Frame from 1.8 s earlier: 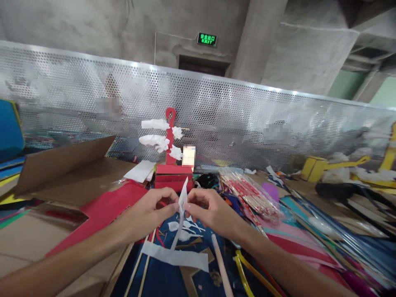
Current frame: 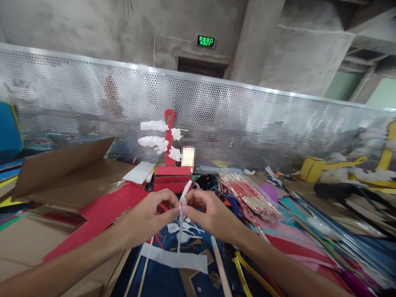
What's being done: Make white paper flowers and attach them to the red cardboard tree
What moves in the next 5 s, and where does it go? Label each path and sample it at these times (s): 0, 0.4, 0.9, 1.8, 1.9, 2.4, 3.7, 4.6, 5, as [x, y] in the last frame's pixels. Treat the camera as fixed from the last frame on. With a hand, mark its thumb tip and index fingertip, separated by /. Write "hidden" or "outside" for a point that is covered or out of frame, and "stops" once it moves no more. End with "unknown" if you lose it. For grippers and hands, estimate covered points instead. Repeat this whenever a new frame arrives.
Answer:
right hand: [184, 209]/[184, 212] [184, 209]/[185, 213] [183, 211]/[185, 213] [182, 205]/[184, 209] [183, 205]/[184, 208] [183, 208]/[185, 209] [183, 210]/[189, 202] stops

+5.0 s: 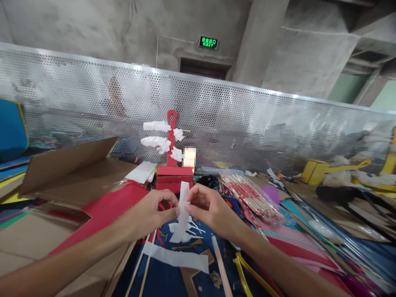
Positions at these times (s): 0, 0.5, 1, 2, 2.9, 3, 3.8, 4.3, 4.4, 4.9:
left hand: [182, 210]/[179, 214] [181, 210]/[180, 215] [183, 211]/[178, 214] [183, 211]/[180, 216] [182, 210]/[179, 216] [182, 211]/[179, 216] [182, 208]/[179, 216] [182, 206]/[178, 213] [184, 212]/[180, 215] [173, 201]/[174, 202]
right hand: [187, 208]/[190, 205] [186, 209]/[188, 206] [182, 215]/[185, 214] [186, 209]/[186, 214] [186, 211]/[185, 214] [186, 211]/[185, 215] [186, 207]/[186, 210] [186, 206]/[187, 209] [186, 207]/[186, 211] [189, 209]/[188, 212]

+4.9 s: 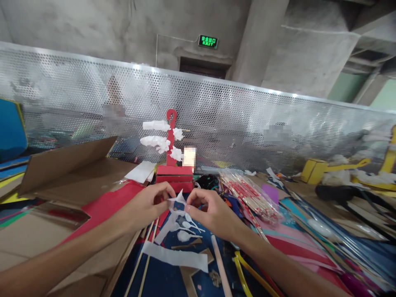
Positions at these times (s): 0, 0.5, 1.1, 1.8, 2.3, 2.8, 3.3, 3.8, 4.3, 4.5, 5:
white tissue paper strip: [178, 206] [188, 190] [194, 191] [188, 214] [183, 215] [177, 212] [180, 224] [176, 224] [177, 225] [177, 225] [184, 221]
white tissue paper strip: hidden [148, 176] [154, 192] [161, 211] [142, 197] stops
left hand: [173, 200]/[173, 201] [147, 175]/[144, 177] [154, 186]/[152, 190] [162, 205]/[169, 186] [174, 198]/[171, 200] [180, 215]/[178, 213] [180, 225]/[178, 226] [182, 222]/[177, 226] [183, 224]/[174, 230] [181, 227]/[174, 230] [185, 229]/[180, 231]
right hand: [188, 208]/[188, 211] [194, 196]/[197, 200] [199, 187]/[201, 191] [187, 207]/[188, 207] [182, 220]/[181, 214] [183, 216]/[183, 214] [183, 234]/[176, 224] [190, 224]/[179, 221] [183, 227]/[185, 226] [183, 227]/[182, 226] [187, 215]/[183, 215]

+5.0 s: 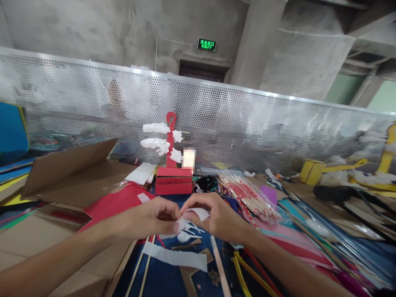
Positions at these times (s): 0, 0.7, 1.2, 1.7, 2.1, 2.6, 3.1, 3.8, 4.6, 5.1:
white tissue paper strip: [183, 221] [185, 218] [187, 219] [187, 210] [185, 213] [177, 211] [176, 214] [180, 209] [181, 210] [180, 214]
left hand: [184, 229]/[179, 231] [185, 220]/[180, 225] [185, 228]/[182, 227] [185, 220]/[191, 211] [183, 213]/[186, 214] [183, 201]/[177, 203] [182, 201]/[179, 204] [179, 204]/[180, 203] [182, 208]/[180, 217] [183, 212]/[178, 220]
right hand: [187, 216]/[183, 215] [188, 211]/[185, 211] [188, 207]/[186, 206] [187, 205]/[186, 199] [184, 213]/[183, 192] [180, 215]/[180, 204] [180, 214]/[180, 217] [184, 213]/[183, 215] [185, 211]/[186, 213] [184, 215]/[184, 213]

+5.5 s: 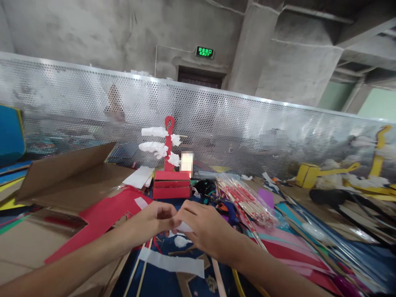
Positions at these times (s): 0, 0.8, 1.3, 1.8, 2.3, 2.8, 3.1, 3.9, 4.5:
white tissue paper strip: [182, 224] [176, 217] [176, 214] [177, 213] [177, 215] [179, 217] [177, 214] [179, 217] [180, 218]
left hand: [184, 220]/[178, 227] [182, 216]/[177, 224] [181, 211]/[177, 221] [180, 213]/[176, 221] [181, 214]/[176, 225] [181, 216]/[176, 225] stops
right hand: [180, 231]/[178, 225] [182, 217]/[179, 218] [182, 212]/[181, 214] [182, 212]/[182, 214] [184, 212]/[184, 216] [183, 212]/[186, 225] [182, 216]/[181, 216] [182, 217]/[181, 218] [184, 214]/[187, 227]

